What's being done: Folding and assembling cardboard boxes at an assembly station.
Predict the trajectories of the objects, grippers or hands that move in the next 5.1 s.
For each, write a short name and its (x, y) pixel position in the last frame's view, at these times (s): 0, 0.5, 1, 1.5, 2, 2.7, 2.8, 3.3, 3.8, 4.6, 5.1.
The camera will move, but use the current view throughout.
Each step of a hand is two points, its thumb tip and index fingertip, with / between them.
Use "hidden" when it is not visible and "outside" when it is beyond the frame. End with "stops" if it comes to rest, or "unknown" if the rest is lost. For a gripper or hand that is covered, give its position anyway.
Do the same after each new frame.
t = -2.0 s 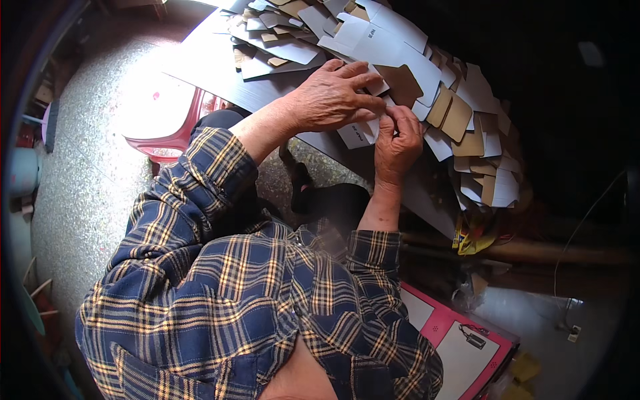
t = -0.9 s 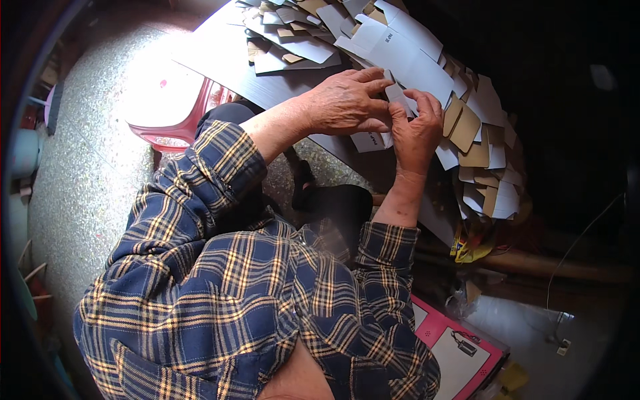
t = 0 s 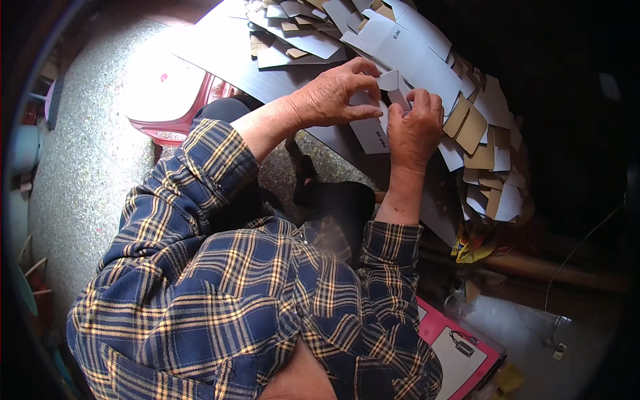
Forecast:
left hand: (375, 114)/(374, 100) (373, 118)/(374, 99) (375, 115)/(376, 101) (374, 114)/(386, 93) (383, 106)/(379, 98) (384, 111)/(376, 104) (386, 114)/(378, 108) (384, 115)/(385, 100) (383, 111)/(372, 102) (384, 115)/(377, 105) (383, 122)/(371, 110)
right hand: (399, 106)/(409, 97) (395, 105)/(402, 96) (399, 106)/(402, 108) (408, 109)/(419, 92) (403, 112)/(413, 92) (397, 113)/(409, 92) (395, 112)/(408, 93) (398, 112)/(407, 92) (394, 112)/(404, 94) stops

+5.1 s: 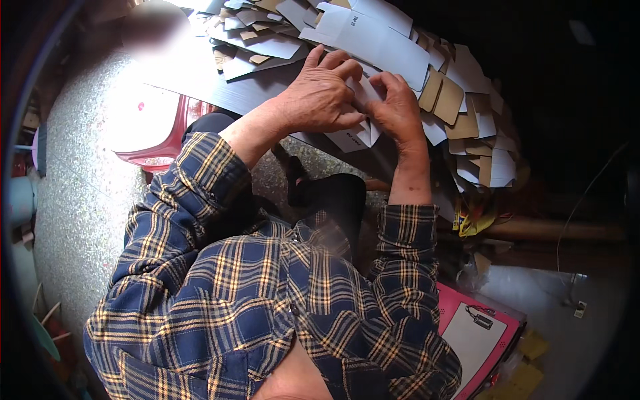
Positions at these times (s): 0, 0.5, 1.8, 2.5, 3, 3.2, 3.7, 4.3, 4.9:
white cardboard box: (362, 115) (362, 127) (348, 104) (372, 109) (356, 105) (353, 100) (344, 98) (348, 101) (344, 95)
left hand: (357, 113)/(345, 103) (359, 120)/(359, 96) (332, 128)/(357, 59) (343, 40)/(365, 48) (350, 86)/(363, 71) (339, 78)/(350, 68) (317, 69)/(336, 50) (314, 86)/(340, 61) (314, 79)/(334, 56)
right hand: (367, 99)/(371, 83) (366, 99)/(375, 89) (345, 132)/(374, 83) (411, 146)/(400, 119) (396, 132)/(363, 112) (393, 123)/(357, 106) (346, 135)/(366, 104) (330, 141)/(360, 109) (337, 134)/(362, 106)

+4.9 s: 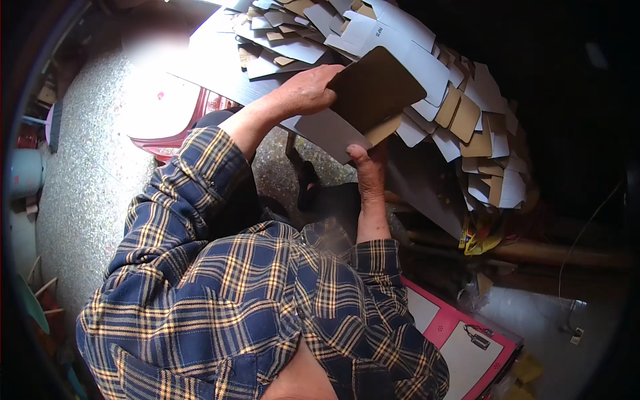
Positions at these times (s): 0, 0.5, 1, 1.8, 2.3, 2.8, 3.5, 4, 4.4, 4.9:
white cardboard box: (360, 108) (369, 114) (389, 107) (389, 93) (396, 93) (371, 95) (352, 109) (346, 110) (355, 110) (364, 111)
left hand: (331, 89)/(352, 67) (357, 120)/(360, 71) (351, 133)/(374, 57) (360, 82)/(368, 52) (363, 88)/(367, 62) (358, 103)/(360, 49) (359, 98)/(359, 50) (349, 77)/(359, 73) (359, 82)/(359, 51) (325, 130)/(359, 66)
right hand: (350, 146)/(377, 120) (363, 156)/(380, 125) (369, 154)/(401, 124) (393, 145)/(405, 113) (408, 141)/(394, 120) (349, 153)/(395, 108) (339, 156)/(387, 113) (336, 152)/(350, 126) (341, 145)/(349, 130) (341, 150)/(348, 137)

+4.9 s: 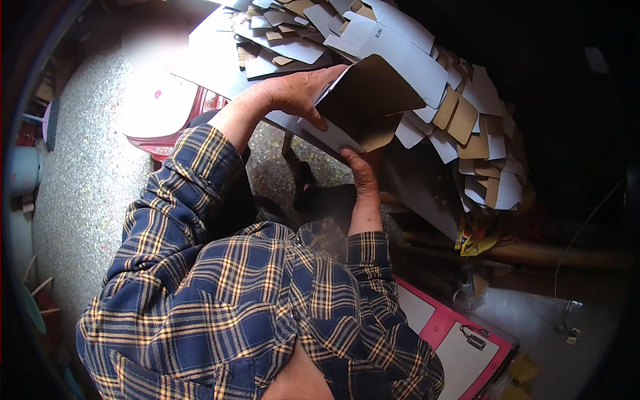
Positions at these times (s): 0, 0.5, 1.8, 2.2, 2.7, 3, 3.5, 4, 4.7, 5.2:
white cardboard box: (360, 110) (356, 109) (361, 102) (360, 98) (348, 99) (351, 103) (541, 263) hidden hidden hidden
white cardboard box blank: (394, 50) (394, 50) (394, 50) (394, 50) (394, 50) (394, 50) (394, 50) (394, 50) (393, 47) (409, 51)
left hand: (320, 130)/(356, 64) (320, 125)/(350, 61) (355, 105)/(352, 53) (342, 118)/(352, 54) (339, 101)/(342, 60) (331, 56)/(336, 53) (357, 66)/(365, 68) (370, 85)/(367, 75) (385, 90)/(383, 88) (389, 91)/(391, 86)
right hand: (336, 149)/(344, 136) (334, 147)/(347, 129) (340, 151)/(358, 120) (342, 151)/(363, 118) (332, 147)/(359, 115) (329, 154)/(375, 114) (508, 298)/(530, 254) (450, 163)/(449, 145) (431, 76)/(456, 61) (470, 84)/(472, 72)

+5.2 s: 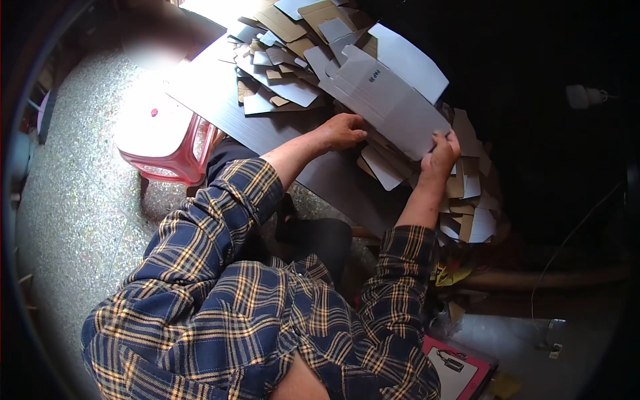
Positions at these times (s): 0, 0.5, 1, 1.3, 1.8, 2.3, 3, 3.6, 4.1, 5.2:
white cardboard box blank: (388, 102) (384, 153) (342, 165) (330, 166) (286, 125) (301, 140) (291, 127) (300, 133) (281, 124) (287, 131)
left hand: (366, 134)/(367, 130) (351, 94)/(363, 112) (345, 118)/(342, 127) (333, 110)/(335, 109) (293, 110)/(301, 89) (324, 120)/(325, 108) (306, 107)/(310, 88) (323, 117)/(336, 104) (299, 98)/(299, 96) (310, 97)/(317, 69)
right hand: (435, 130)/(438, 119) (423, 189)/(428, 177) (379, 213)/(382, 199) (368, 210)/(371, 198) (330, 154)/(325, 149) (333, 179)/(346, 167) (407, 224)/(411, 229) (408, 235)/(407, 233) (429, 251)/(430, 245) (354, 394)/(355, 374)

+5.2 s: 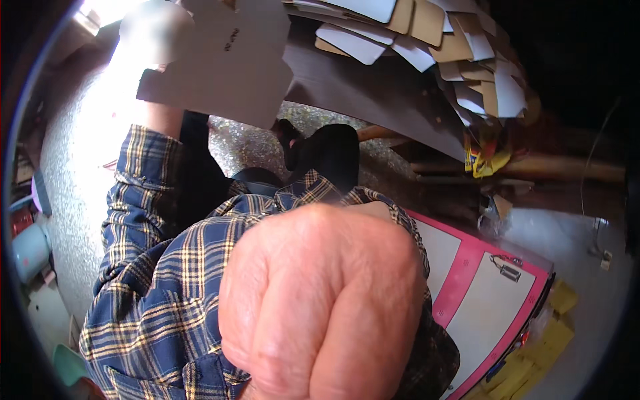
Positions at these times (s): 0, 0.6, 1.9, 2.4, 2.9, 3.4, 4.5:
white cardboard box blank: (225, 58) (248, 20) (342, 49) (335, 47) (313, 45) (309, 45) (322, 28)
left hand: (219, 11)/outside (235, 1)/outside (281, 22)/(281, 26) (280, 18)/(297, 30) (275, 15)/(305, 25) (273, 17)/(305, 27) (309, 66)/(314, 41)
right hand: outside/(316, 388) (201, 123)/(244, 24) (376, 90)/(387, 62) (385, 92)/(385, 61) (352, 58)/(340, 35) (337, 60)/(323, 17) (354, 52)/(354, 9)

